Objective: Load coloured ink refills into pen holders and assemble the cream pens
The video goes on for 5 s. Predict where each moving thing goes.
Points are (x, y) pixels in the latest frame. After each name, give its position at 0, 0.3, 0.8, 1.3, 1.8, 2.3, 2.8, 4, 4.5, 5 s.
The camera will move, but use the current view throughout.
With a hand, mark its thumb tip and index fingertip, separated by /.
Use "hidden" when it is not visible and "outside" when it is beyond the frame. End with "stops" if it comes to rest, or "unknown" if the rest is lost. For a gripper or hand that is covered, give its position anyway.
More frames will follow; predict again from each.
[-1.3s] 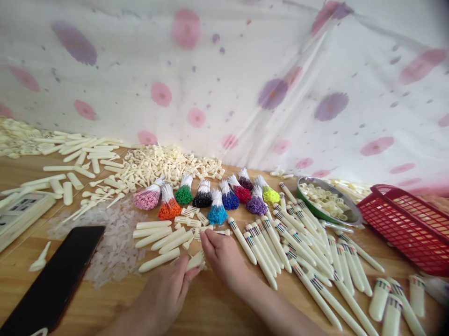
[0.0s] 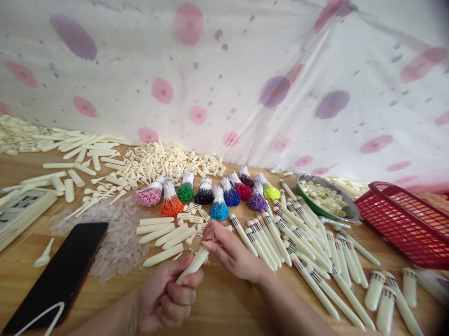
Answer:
cream slotted pen barrel: (193, 266) (195, 266) (200, 265) (198, 260) (198, 263) (198, 267) (198, 259) (202, 272) (203, 267) (204, 260)
left hand: (195, 258)/(179, 282) (196, 256)/(186, 284) (201, 260)/(192, 283) (198, 262)/(195, 273) (202, 251)/(201, 279) (202, 257)/(191, 284) (200, 258)/(195, 273) (206, 260)/(197, 290) (210, 269)/(202, 281) (208, 262)/(201, 275)
right hand: (207, 244)/(210, 252) (204, 243)/(211, 250) (203, 239)/(218, 251) (205, 235)/(216, 247) (208, 236)/(216, 248) (205, 235)/(217, 253) (205, 230)/(216, 251) (205, 240)/(216, 261) (208, 238)/(225, 258) (208, 232)/(223, 252)

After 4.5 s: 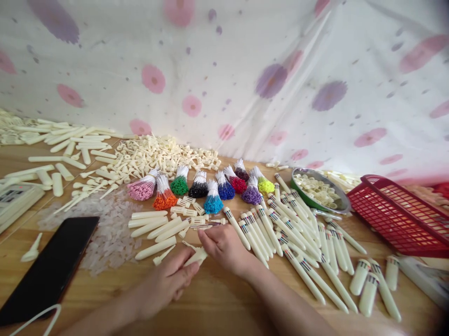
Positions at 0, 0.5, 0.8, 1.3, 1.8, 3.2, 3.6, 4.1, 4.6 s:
cream slotted pen barrel: (194, 259) (196, 252) (193, 263) (185, 273) (188, 255) (187, 250) stops
left hand: (201, 261)/(194, 272) (200, 254)/(193, 267) (200, 254)/(186, 274) (188, 254)/(179, 284) (190, 252)/(192, 262) (184, 255)/(190, 246) stops
right hand: (200, 231)/(216, 250) (201, 226)/(215, 245) (200, 231)/(217, 247) (218, 213)/(233, 229) (215, 226)/(215, 236) (206, 246)/(205, 242) (208, 246)/(200, 239) (208, 250)/(202, 242) (207, 248)/(204, 243)

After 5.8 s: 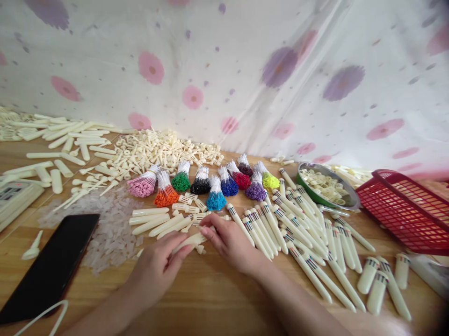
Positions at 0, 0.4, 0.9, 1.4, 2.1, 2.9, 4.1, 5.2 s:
cream slotted pen barrel: (189, 243) (194, 241) (194, 242) (191, 243) (189, 261) (195, 242) (192, 262) (176, 241)
left hand: (189, 245)/(191, 250) (196, 247)/(197, 239) (196, 249)/(195, 248) (198, 248)/(195, 250) (194, 242)/(201, 269) unknown
right hand: (201, 231)/(204, 239) (204, 220)/(210, 239) (204, 221)/(210, 237) (203, 222)/(207, 236) (199, 236)/(205, 240) (200, 221)/(206, 238) (190, 241)/(199, 257) (135, 181)/(133, 177)

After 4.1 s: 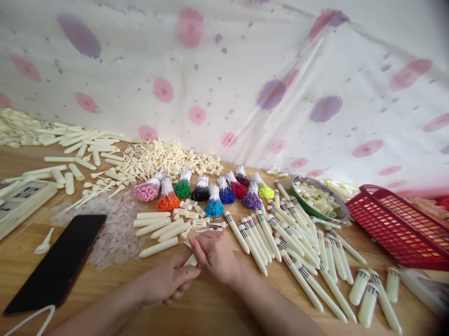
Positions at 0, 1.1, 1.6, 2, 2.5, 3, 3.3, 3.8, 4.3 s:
cream slotted pen barrel: (191, 262) (177, 243) (168, 232) (160, 223) (151, 212) (175, 240) (174, 242) (170, 237) (177, 242)
pink ink refill: hidden hidden hidden hidden (192, 190) (195, 232) (184, 236) (180, 234) (188, 234)
left hand: (205, 271)/(192, 274) (183, 240)/(181, 257) unknown
right hand: (191, 241)/(198, 258) (143, 185)/(141, 182) (141, 191)/(140, 190) (138, 201)/(139, 199) (199, 181)/(198, 181) (219, 236)/(219, 228) (201, 254)/(191, 244) (188, 238)/(183, 236) (192, 236)/(187, 241)

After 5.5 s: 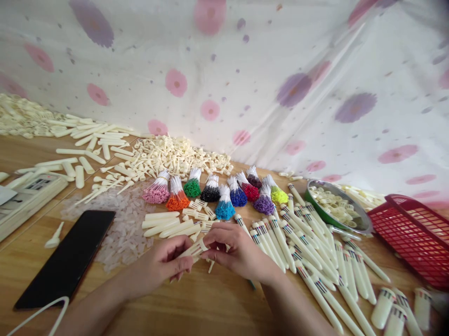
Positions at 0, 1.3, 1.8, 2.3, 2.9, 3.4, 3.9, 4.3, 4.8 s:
cream slotted pen barrel: (191, 252) (191, 254) (192, 260) (192, 255) (192, 253) (194, 254) (197, 256) (200, 259) (195, 255)
teal metal tweezers: (250, 283) (250, 283) (232, 252) (245, 247) (216, 263) (218, 264) (220, 260) (223, 257) (224, 254)
left hand: (198, 258)/(191, 263) (195, 261)/(192, 261) (192, 259)/(199, 255) (187, 251)/(197, 246) (185, 247)/(194, 245) (188, 250)/(196, 247) (191, 259)/(204, 245) (193, 261)/(209, 249) (193, 261)/(203, 245)
right hand: (203, 254)/(205, 253) (218, 247)/(209, 250) (236, 261)/(239, 260) (246, 252)/(243, 247) (225, 263)/(226, 274) (226, 265)/(233, 280) (232, 260)/(229, 268) (230, 256)/(226, 263) (230, 257)/(226, 254)

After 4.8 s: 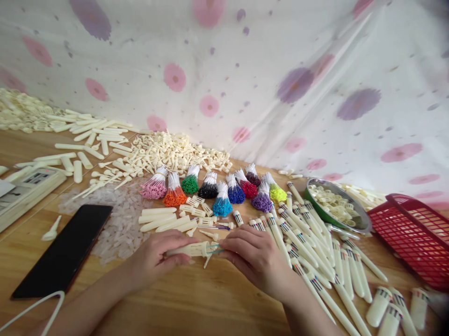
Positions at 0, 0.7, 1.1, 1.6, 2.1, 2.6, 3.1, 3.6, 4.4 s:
cream slotted pen barrel: (189, 250) (191, 261) (193, 262) (193, 255) (190, 248) (191, 252) (194, 254) (188, 246) (172, 228)
teal metal tweezers: (217, 249) (217, 258) (216, 259) (214, 258) (212, 252) (212, 258) (213, 259) (224, 243) (215, 261)
left hand: (188, 256)/(198, 240) (186, 260)/(202, 254) (188, 261)/(202, 260) (189, 257)/(202, 249) (185, 249)/(196, 241) (187, 254)/(197, 246) (190, 256)/(201, 246) (187, 253)/(192, 241) (173, 233)/(171, 224)
right hand: (223, 252)/(220, 250) (230, 258)/(222, 258) (227, 260)/(221, 264) (228, 260)/(220, 261) (229, 258)/(220, 252) (226, 265)/(220, 265) (222, 261)/(223, 269) (230, 244)/(228, 244) (218, 264)/(218, 253)

